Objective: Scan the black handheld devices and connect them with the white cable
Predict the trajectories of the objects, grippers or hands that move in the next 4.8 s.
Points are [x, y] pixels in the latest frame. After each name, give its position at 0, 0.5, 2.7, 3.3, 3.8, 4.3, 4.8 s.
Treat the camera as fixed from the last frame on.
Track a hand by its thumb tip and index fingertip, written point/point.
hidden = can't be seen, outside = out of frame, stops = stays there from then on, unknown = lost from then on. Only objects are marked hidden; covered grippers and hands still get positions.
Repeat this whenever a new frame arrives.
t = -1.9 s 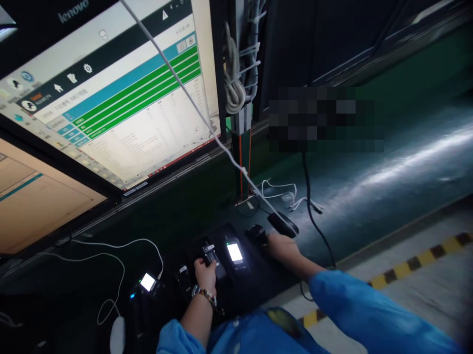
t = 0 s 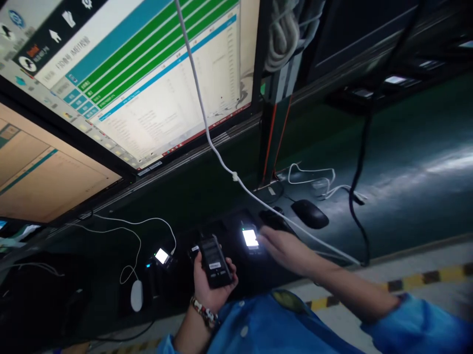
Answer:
barcode scanner with blue light: [151, 273] [151, 273] [151, 273] [151, 273] [151, 274] [137, 295] [156, 311]
black handheld device: [214, 262] [219, 269] [218, 236] stops
black handheld device: [164, 259] [164, 259] [155, 280] [169, 275] stops
white cable: [235, 177] [251, 202] [237, 175] stops
white cable: [146, 220] [146, 220] [141, 239] [132, 257] [142, 242] [147, 231] [149, 230]
left hand: [202, 250]/[220, 249] [203, 251]/[227, 250] [148, 288]/[156, 282] [165, 281]/[164, 275] [156, 277]/[156, 279] [146, 298]/[147, 299] [165, 325]/[170, 324]
right hand: [257, 236]/[260, 243] [239, 267]/[235, 276] [173, 268]/[177, 271] [168, 272]/[162, 269] [181, 263]/[181, 266] [189, 256]/[190, 252] [189, 269]/[187, 254]

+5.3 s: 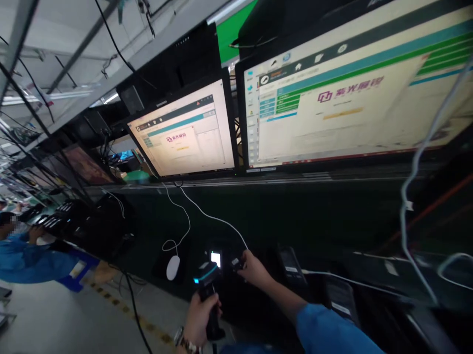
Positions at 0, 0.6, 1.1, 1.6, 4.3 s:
barcode scanner with blue light: [206, 278] [215, 273] [186, 252] [197, 253] [197, 253]
black handheld device: [236, 264] [237, 256] [239, 253] [230, 256] [248, 216]
white cable: [214, 218] [219, 215] [218, 215] [217, 215] [220, 199]
left hand: [219, 292]/[214, 291] [229, 286]/[224, 284] [193, 262]/[193, 258] [218, 260]/[227, 259] [200, 263]/[201, 261]
right hand: [242, 269]/[243, 261] [235, 265]/[248, 263] [236, 260]/[252, 259] [229, 261]/[239, 258] [317, 283]/[303, 278]

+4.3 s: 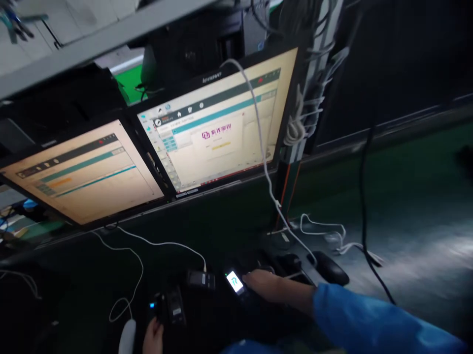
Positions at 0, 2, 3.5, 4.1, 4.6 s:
black barcode scanner: [290, 265] [284, 262] [292, 267] [264, 274] [259, 283]
black handheld device: [236, 283] [221, 245] [221, 239] [226, 266] [221, 288]
left hand: [159, 327]/[161, 322] [173, 274]/[173, 267] [231, 246]/[219, 240] [225, 268]/[230, 261] [232, 305]/[228, 287]
right hand: [257, 288]/[248, 288] [285, 255]/[290, 257] [295, 277]/[300, 262] [272, 293]/[265, 264] [265, 304]/[260, 270]

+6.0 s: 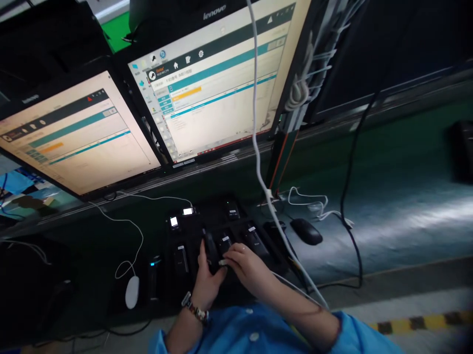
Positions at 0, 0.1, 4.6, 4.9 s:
black handheld device: [190, 211] [190, 211] hidden [191, 226]

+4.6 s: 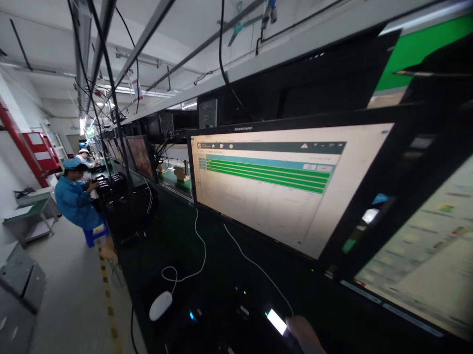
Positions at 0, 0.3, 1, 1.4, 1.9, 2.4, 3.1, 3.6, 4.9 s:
barcode scanner with blue light: [191, 319] [191, 319] [191, 319] [191, 319] [193, 312] [219, 343] [226, 342] [228, 347] [207, 300]
black handheld device: hidden [270, 331] [274, 330] [295, 343] [285, 330] [297, 348] stops
white cable: [255, 265] [255, 265] [255, 265] [255, 265] [255, 265] [293, 267] [350, 341] [349, 351] [335, 335]

